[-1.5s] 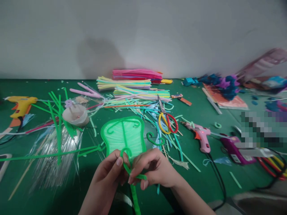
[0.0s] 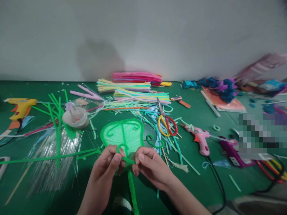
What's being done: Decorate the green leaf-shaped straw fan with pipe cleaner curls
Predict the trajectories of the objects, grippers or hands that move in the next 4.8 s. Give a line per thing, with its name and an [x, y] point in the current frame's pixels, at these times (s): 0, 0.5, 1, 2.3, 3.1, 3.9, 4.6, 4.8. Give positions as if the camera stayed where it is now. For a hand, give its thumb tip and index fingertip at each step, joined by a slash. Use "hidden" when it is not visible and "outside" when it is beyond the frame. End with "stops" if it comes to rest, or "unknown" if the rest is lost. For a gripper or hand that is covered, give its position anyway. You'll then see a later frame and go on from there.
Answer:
tightly curled green pipe cleaner: [127, 159] [126, 158] [129, 159] [128, 156] [121, 148] [123, 147] [125, 149] [124, 150]
left hand: [120, 153]/[122, 158] [116, 153]/[122, 159] [125, 155]/[131, 165] [124, 155]/[127, 163] [120, 142]/[122, 150] [122, 142]/[123, 151] [122, 150]/[116, 163] [122, 152]/[115, 166]
right hand: [140, 154]/[137, 163] [140, 150]/[138, 158] [135, 155]/[140, 160] [130, 160]/[133, 162] [131, 143]/[125, 151] [131, 142]/[126, 149] [129, 146]/[131, 153] [128, 150]/[130, 154]

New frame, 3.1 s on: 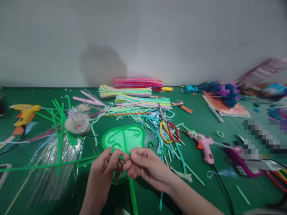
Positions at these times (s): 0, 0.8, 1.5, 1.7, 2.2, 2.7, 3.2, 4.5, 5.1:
tightly curled green pipe cleaner: [122, 158] [124, 156] [126, 158] [125, 159] [125, 152] [123, 149] [122, 148] [130, 148] [127, 154]
left hand: [121, 151]/[123, 159] [124, 151]/[124, 160] [123, 159]/[117, 173] [124, 161]/[116, 176] [117, 167]/[123, 157] [113, 158]/[119, 150] [116, 152]/[116, 147] [112, 162]/[111, 147] [127, 154]/[122, 153]
right hand: [132, 153]/[126, 161] [133, 151]/[127, 158] [130, 155]/[132, 162] [130, 160]/[131, 163] [134, 163]/[130, 160] [129, 158]/[130, 163] [125, 159]/[126, 162] [136, 149]/[135, 153] [130, 158]/[131, 140]

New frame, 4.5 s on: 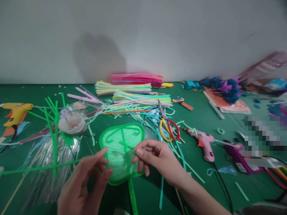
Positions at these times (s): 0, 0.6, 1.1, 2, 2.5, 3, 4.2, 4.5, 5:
tightly curled green pipe cleaner: [129, 150] [125, 156] [123, 152] [124, 157] [128, 156] [124, 154] [125, 152] [128, 167] [128, 172]
left hand: [109, 165]/[109, 149] [125, 156]/[120, 154] [126, 150]/[120, 153] [120, 148]/[115, 146] [125, 158]/[124, 156] [118, 151]/[110, 144] [123, 150]/[122, 155] [114, 165]/[113, 159] [121, 174]/[121, 165]
right hand: [135, 151]/[134, 155] [128, 162]/[129, 141] [126, 154]/[132, 139] [127, 165]/[130, 144] [133, 156]/[137, 135] [130, 153]/[126, 150] [130, 150]/[131, 150] [133, 160]/[134, 163] [134, 164]/[132, 166]

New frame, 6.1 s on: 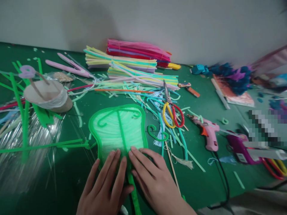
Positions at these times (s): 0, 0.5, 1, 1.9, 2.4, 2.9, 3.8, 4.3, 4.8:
green leaf-shaped fan: [121, 139] [121, 139] [121, 139] [121, 139] [123, 134] [114, 117] [132, 151] [116, 173] [133, 162]
tightly curled green pipe cleaner: [124, 162] [124, 165] [124, 165] [124, 165] [127, 161] [144, 151] [188, 180] [141, 189] [148, 185]
wide green pipe cleaner with hooked ends: [118, 110] [118, 110] [118, 110] [118, 110] [123, 103] [91, 74] [98, 97] [93, 131] [120, 121]
left hand: [130, 184]/[126, 160] [130, 191]/[124, 168] outside/[119, 168] [33, 197]/[58, 167] [104, 158]/[97, 137] [117, 166]/[99, 140] outside/[60, 144] [101, 123]/[104, 121] [118, 127]/[120, 122]
right hand: [135, 169]/[128, 154] [132, 185]/[128, 161] [132, 194]/[129, 168] [171, 172]/[166, 156] [129, 194]/[142, 148] [163, 169]/[155, 151] [202, 188]/[181, 171] [156, 197]/[151, 193] unknown

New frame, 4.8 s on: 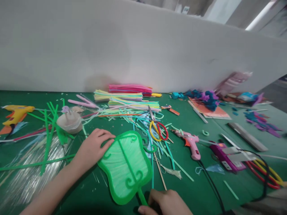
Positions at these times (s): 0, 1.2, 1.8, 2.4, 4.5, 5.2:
left hand: [115, 140]/[117, 138] [116, 138]/[115, 140] [117, 139]/[115, 142] [118, 140]/[118, 141] [81, 173]/[86, 156] [107, 166]/[114, 149]

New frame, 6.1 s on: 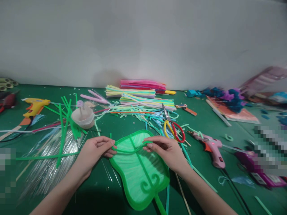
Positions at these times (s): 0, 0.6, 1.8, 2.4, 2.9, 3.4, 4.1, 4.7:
wide green pipe cleaner with hooked ends: [131, 152] [132, 138] [138, 142] [149, 136] [147, 132] [146, 133] [134, 134] [133, 137]
left hand: [116, 140]/[115, 143] [121, 159]/[126, 156] [134, 145]/[134, 137] [151, 132]/[146, 142] [151, 135]/[147, 134] [149, 133]/[150, 141] [133, 134]/[133, 130] [120, 158]/[126, 139]
right hand: [147, 143]/[144, 141] [146, 143]/[141, 140] [150, 143]/[150, 140] [156, 141]/[156, 135] [161, 138]/[159, 131] [162, 138]/[161, 130] [151, 141]/[149, 132] [152, 142]/[150, 141]

